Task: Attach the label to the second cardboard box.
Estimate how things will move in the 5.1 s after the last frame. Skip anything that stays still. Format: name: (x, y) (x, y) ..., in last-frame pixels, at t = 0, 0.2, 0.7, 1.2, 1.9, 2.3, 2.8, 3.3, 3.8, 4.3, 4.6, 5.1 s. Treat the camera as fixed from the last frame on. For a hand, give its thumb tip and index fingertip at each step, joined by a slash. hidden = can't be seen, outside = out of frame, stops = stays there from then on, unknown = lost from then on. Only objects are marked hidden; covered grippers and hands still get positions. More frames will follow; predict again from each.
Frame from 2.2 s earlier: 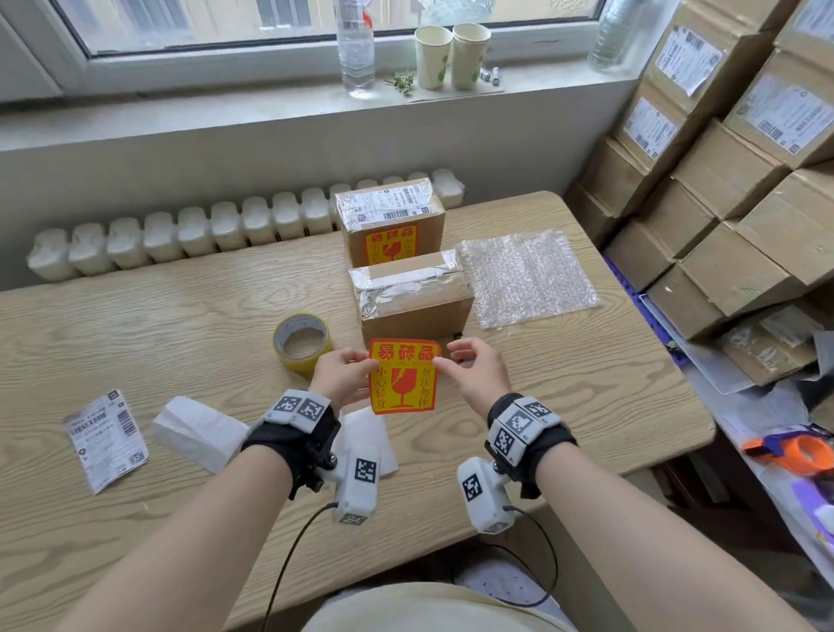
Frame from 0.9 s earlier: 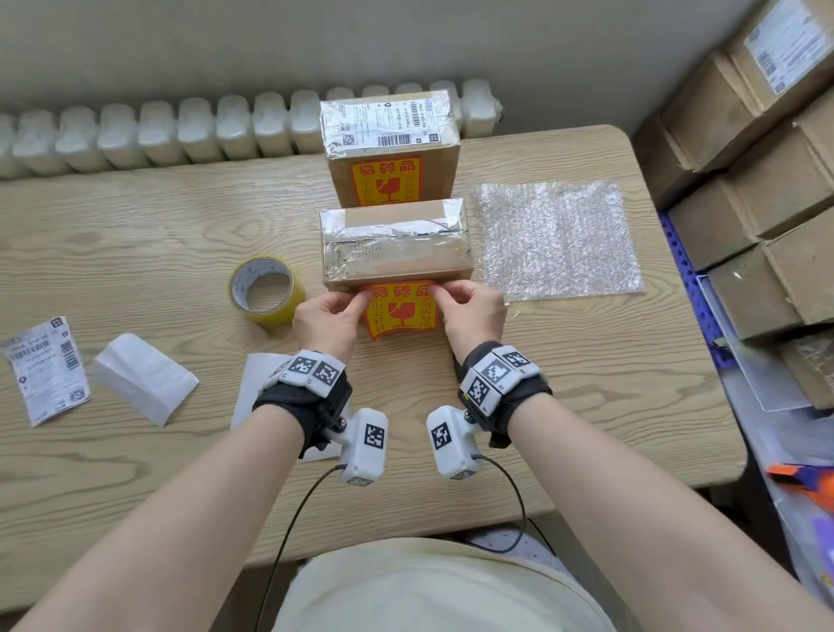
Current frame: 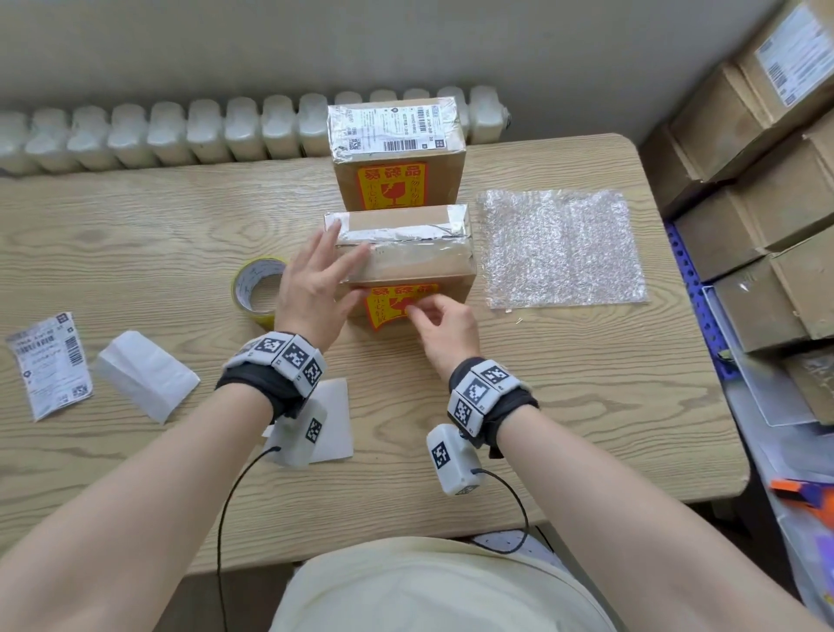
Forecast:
yellow and red fragile sticker: (397, 304) (393, 301) (388, 299) (396, 291) (388, 290) (380, 288) (389, 288) (360, 288) (390, 288) (359, 287) (388, 289) (388, 289)
left hand: (360, 293)/(362, 251) (360, 283)/(366, 248) (348, 278)/(359, 244) (350, 283)/(359, 255) (341, 277)/(349, 244) (338, 273)/(350, 240) (339, 276)/(350, 244) (322, 275)/(349, 241) (320, 278)/(348, 240) (318, 280)/(349, 243) (326, 275)/(352, 248) (243, 350)/(243, 351)
right hand: (406, 303)/(407, 309) (422, 285)/(417, 289) (416, 289)/(409, 290) (355, 306)/(346, 313) (404, 305)/(400, 305) (419, 277)/(408, 285) (410, 312)/(406, 311) (371, 283)/(360, 291) (355, 307)/(349, 311) (369, 277)/(358, 284) (382, 322)/(377, 334) (288, 332)/(310, 331)

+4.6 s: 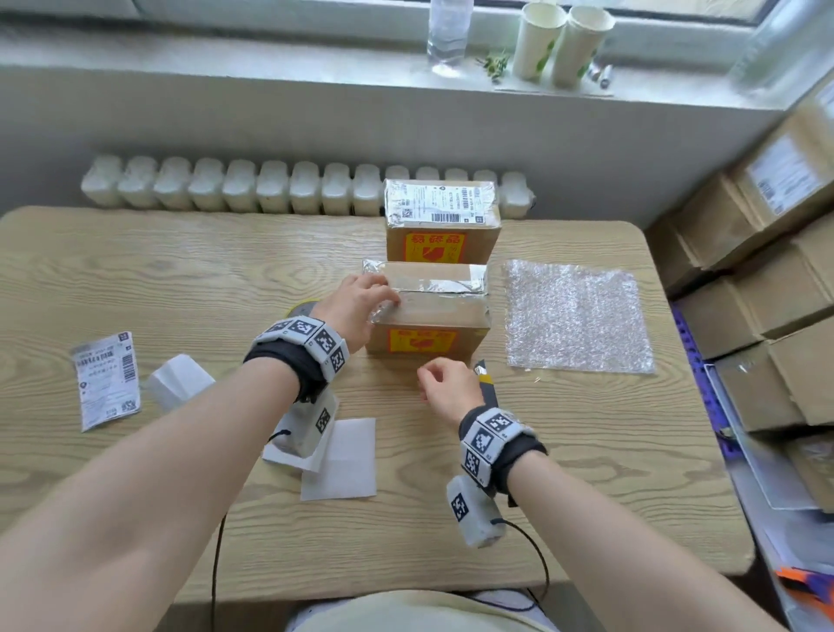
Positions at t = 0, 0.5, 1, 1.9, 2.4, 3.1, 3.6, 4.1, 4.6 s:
white printed shipping label: (107, 379) (107, 379) (107, 379) (149, 413) (155, 416) (172, 326) (201, 318) (193, 322) (227, 343)
left hand: (371, 320)/(397, 299) (290, 381)/(288, 381) (120, 423)/(128, 419) (98, 479)/(119, 463) (113, 494)/(122, 462) (106, 356)/(121, 368) (143, 316)/(150, 331) (184, 306)/(187, 322) (182, 333)/(183, 342)
right hand: (417, 367)/(410, 377) (336, 369)/(352, 369) (162, 387)/(193, 390) (141, 389)/(160, 351) (181, 387)/(177, 389) (204, 329)/(207, 327) (227, 306)/(253, 273) (178, 324)/(191, 318) (265, 318)/(259, 313)

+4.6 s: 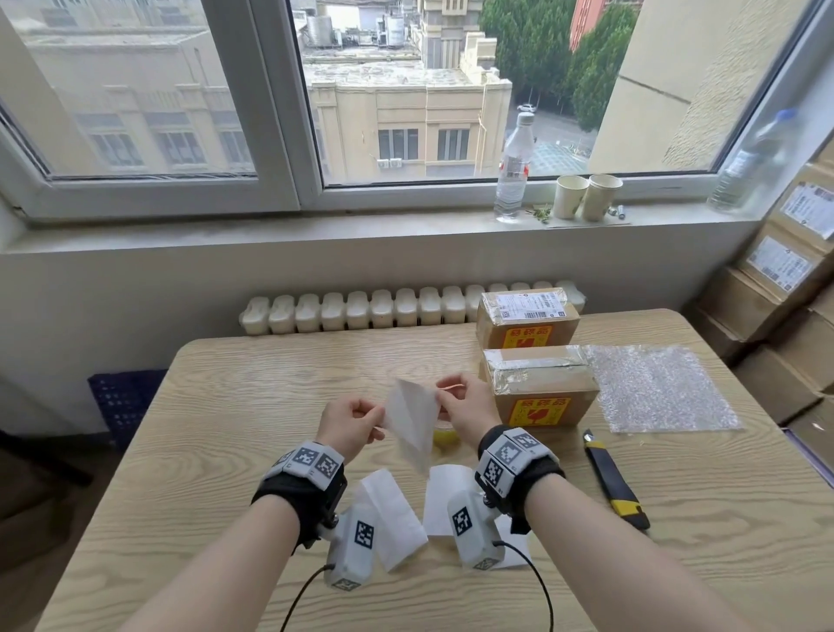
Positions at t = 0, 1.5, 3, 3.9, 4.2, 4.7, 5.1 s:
white printed shipping label: (409, 417) (532, 361) (543, 367) (543, 367) (537, 366) (542, 367) (545, 364)
translucent white label backing sheet: (416, 427) (356, 470) stops
left hand: (378, 410)/(380, 417) (505, 352)/(507, 380) (511, 381)/(511, 388) (513, 375)/(510, 350) (493, 383)/(482, 357) (497, 393)/(487, 362) (494, 407)/(499, 374)
right hand: (439, 393)/(438, 389) (545, 353)/(553, 354) (565, 360)/(569, 351) (556, 374)/(566, 346) (539, 380)/(547, 348) (502, 420)/(498, 365) (519, 397)/(516, 357)

